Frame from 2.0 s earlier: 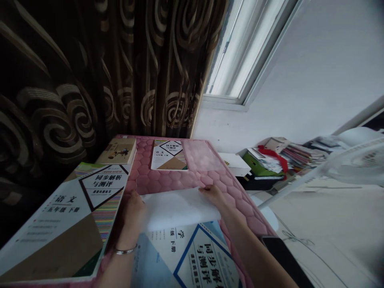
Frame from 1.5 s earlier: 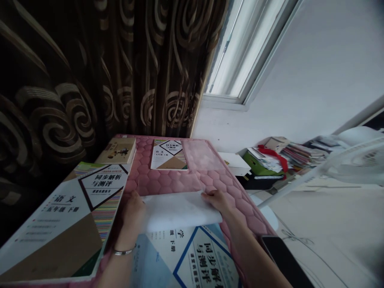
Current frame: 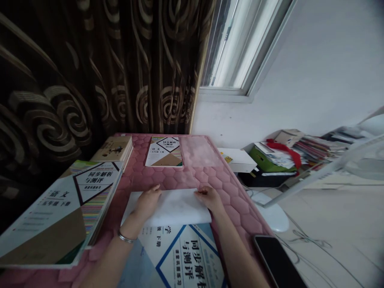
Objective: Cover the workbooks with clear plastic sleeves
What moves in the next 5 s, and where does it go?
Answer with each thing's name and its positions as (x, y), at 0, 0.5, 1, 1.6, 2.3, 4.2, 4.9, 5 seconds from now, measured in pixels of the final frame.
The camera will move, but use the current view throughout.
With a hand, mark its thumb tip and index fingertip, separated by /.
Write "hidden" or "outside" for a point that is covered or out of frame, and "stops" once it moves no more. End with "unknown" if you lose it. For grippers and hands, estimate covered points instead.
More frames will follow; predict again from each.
blue and white math workbook: (171, 238) (171, 238) (167, 236) (167, 236) (166, 235) stops
clear plastic book sleeve: (165, 190) (165, 190) (161, 189) (162, 189) (161, 189) (171, 180) (171, 175) (171, 175)
left hand: (153, 197)/(162, 194) (155, 198)/(164, 191) (190, 197)/(193, 188) (191, 199)/(193, 185) (193, 195)/(196, 185) (134, 186)/(131, 176) stops
right hand: (195, 193)/(197, 194) (195, 193)/(197, 194) (194, 193)/(196, 194) (196, 191)/(197, 194) (197, 188)/(196, 191) (204, 186)/(205, 187) (203, 189)/(206, 190) (203, 189)/(207, 191)

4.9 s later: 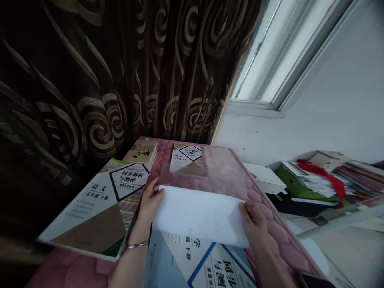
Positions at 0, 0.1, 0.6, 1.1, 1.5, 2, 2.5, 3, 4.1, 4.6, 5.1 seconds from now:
blue and white math workbook: (199, 245) (199, 245) (199, 244) (200, 242) (200, 241) (197, 240) (200, 238) (199, 235) (199, 231) stops
clear plastic book sleeve: (203, 184) (203, 184) (203, 182) (198, 180) (198, 179) (198, 177) (201, 176) (200, 175) stops
left hand: (165, 189)/(159, 177) (165, 189)/(159, 179) (163, 189)/(162, 190) (163, 190)/(159, 186) (162, 189)/(159, 186) unknown

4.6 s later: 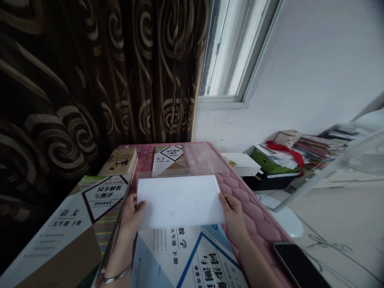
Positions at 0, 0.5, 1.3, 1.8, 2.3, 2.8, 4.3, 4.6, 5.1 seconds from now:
clear plastic book sleeve: (176, 175) (176, 176) (178, 178) (179, 180) (179, 181) (178, 180) (178, 181) (178, 182) (173, 189)
left hand: (146, 200)/(141, 198) (145, 203)/(140, 196) (145, 198)/(141, 196) (145, 198)/(141, 197) (145, 199)/(141, 196) (145, 199)/(142, 198) (143, 197)/(141, 193) (144, 199)/(142, 189) (145, 203)/(143, 194)

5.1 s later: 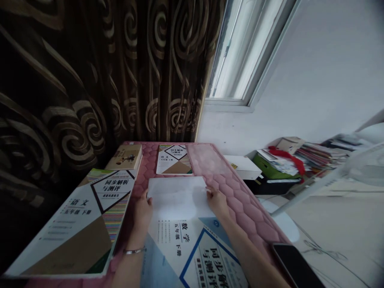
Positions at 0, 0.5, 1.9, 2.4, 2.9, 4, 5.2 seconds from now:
left hand: (149, 198)/(148, 189) (175, 201)/(179, 190) (174, 188)/(172, 179) (171, 189)/(170, 180) (161, 187)/(156, 178) (154, 205)/(155, 194) (154, 204)/(154, 194)
right hand: (210, 192)/(207, 188) (205, 194)/(204, 190) (191, 201)/(191, 192) (177, 184)/(178, 178) (193, 182)/(196, 176) (147, 184)/(146, 181) (196, 197)/(195, 190)

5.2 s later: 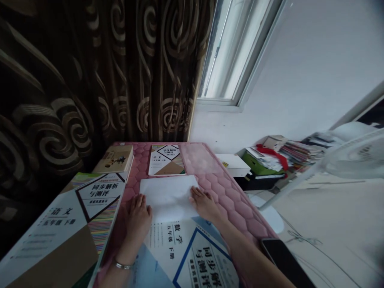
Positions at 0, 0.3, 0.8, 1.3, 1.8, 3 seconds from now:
left hand: (145, 207)/(146, 197) (159, 203)/(162, 195) (205, 201)/(195, 188) (204, 202)/(195, 188) (204, 201)/(195, 188) (156, 188)/(156, 180)

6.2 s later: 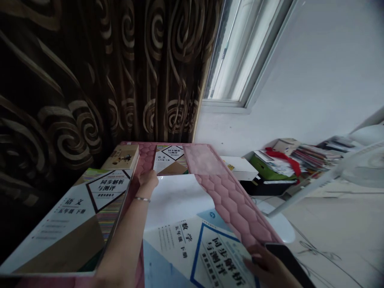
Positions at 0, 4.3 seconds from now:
blue and white math workbook: (186, 230) (204, 221)
clear plastic book sleeve: (175, 186) (204, 220)
left hand: (153, 180)/(153, 179) (172, 193)/(171, 191)
right hand: (240, 256)/(241, 257) (219, 200)/(212, 194)

